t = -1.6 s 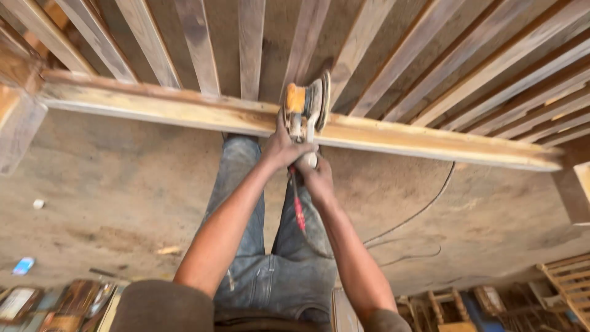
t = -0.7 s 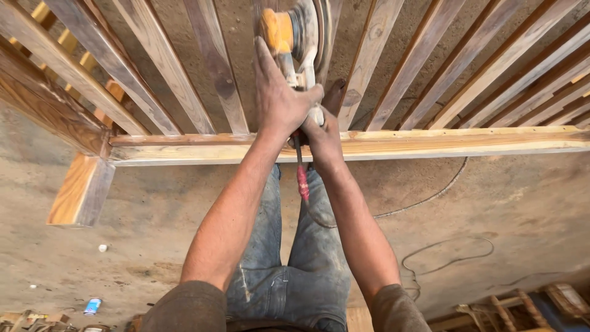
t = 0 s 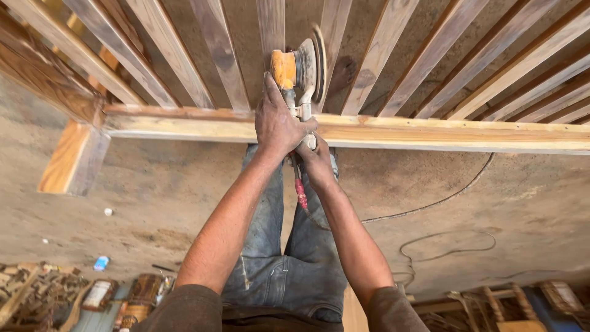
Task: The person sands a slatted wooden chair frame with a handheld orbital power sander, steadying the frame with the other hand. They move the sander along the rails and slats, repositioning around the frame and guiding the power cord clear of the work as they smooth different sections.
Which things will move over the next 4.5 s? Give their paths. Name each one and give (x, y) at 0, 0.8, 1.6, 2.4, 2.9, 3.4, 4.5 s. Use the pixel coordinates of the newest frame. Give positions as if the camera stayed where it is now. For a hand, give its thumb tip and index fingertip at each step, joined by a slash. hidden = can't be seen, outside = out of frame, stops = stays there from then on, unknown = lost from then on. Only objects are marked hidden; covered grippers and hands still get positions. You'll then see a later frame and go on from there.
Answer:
orange and grey orbital sander: (299, 76) (302, 107) outside outside (269, 68) (280, 102) outside
left hand: (314, 123)/(264, 74) (319, 148)/(276, 107) (273, 50)/outside (282, 42)/outside (286, 108)/(231, 65) (293, 131)/(253, 100) (219, 53)/(125, 2)
right hand: (295, 139)/(293, 139) (304, 159)/(300, 160) (254, 96)/(258, 89) (258, 84)/(256, 84) (275, 133)/(272, 133) (287, 153)/(285, 148) (216, 103)/(223, 97)

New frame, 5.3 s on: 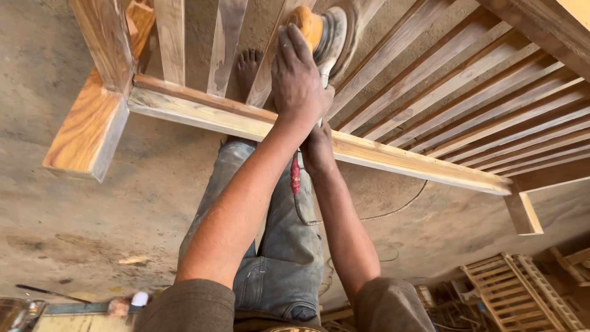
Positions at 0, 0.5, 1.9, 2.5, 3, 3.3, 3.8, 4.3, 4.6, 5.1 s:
orange and grey orbital sander: (320, 39) (285, 101) outside (266, 50) (251, 91) (248, 83) outside outside (222, 21) (209, 77)
left hand: (324, 83)/(288, 24) (293, 131)/(258, 93) (295, 29)/outside (265, 85)/(228, 38) (254, 121)/(220, 86) (252, 125)/(205, 80) (238, 26)/outside outside (223, 49)/(175, 3) (212, 106)/(172, 70)
right hand: (305, 114)/(299, 103) (283, 155)/(276, 150) (265, 79)/(261, 63) (257, 126)/(251, 116) (249, 152)/(243, 147) (239, 158)/(234, 152) (213, 88)/(210, 72) (231, 64)/(221, 57) (226, 104)/(217, 99) (212, 141)/(207, 136)

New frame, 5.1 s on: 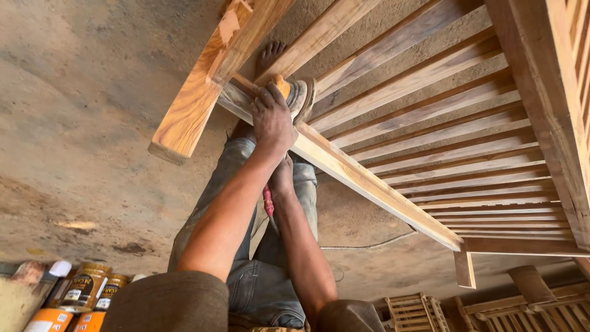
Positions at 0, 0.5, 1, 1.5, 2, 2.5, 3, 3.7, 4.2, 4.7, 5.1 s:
orange and grey orbital sander: (292, 97) (352, 3) (346, 1) (319, 31) (272, 77) (290, 97) outside (291, 54) (266, 85) (297, 109) (298, 83)
left hand: (286, 122)/(266, 81) (341, 63)/outside (345, 52)/outside (320, 70)/(298, 20) (292, 113)/(249, 74) (308, 126)/(259, 100) (402, 29)/outside (317, 86)/(265, 43) (293, 107)/(238, 78) (300, 122)/(268, 86) (307, 112)/(280, 79)
right hand: (272, 151)/(265, 144) (299, 106)/(294, 92) (309, 102)/(305, 87) (302, 117)/(295, 109) (274, 144)/(269, 140) (295, 165)/(295, 149) (370, 77)/(355, 74) (299, 123)/(293, 121) (281, 145)/(278, 146) (297, 182)/(288, 168) (276, 148)/(316, 136)

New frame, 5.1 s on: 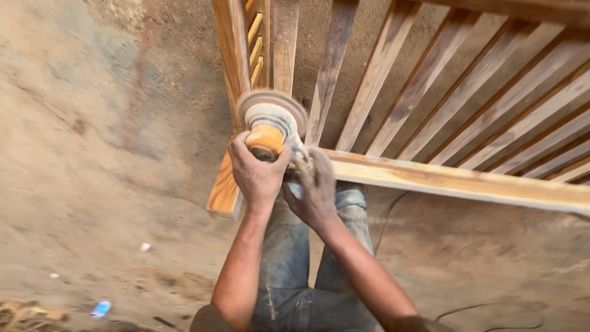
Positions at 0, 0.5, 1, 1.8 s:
orange and grey orbital sander: (270, 129) (300, 86) (295, 58) (287, 130)
left hand: (288, 146)/(251, 135) (260, 115)/(242, 68) outside outside
right hand: (288, 184)/(302, 160) (300, 104)/(339, 69) (306, 58)/(327, 62) (295, 116)/(319, 129)

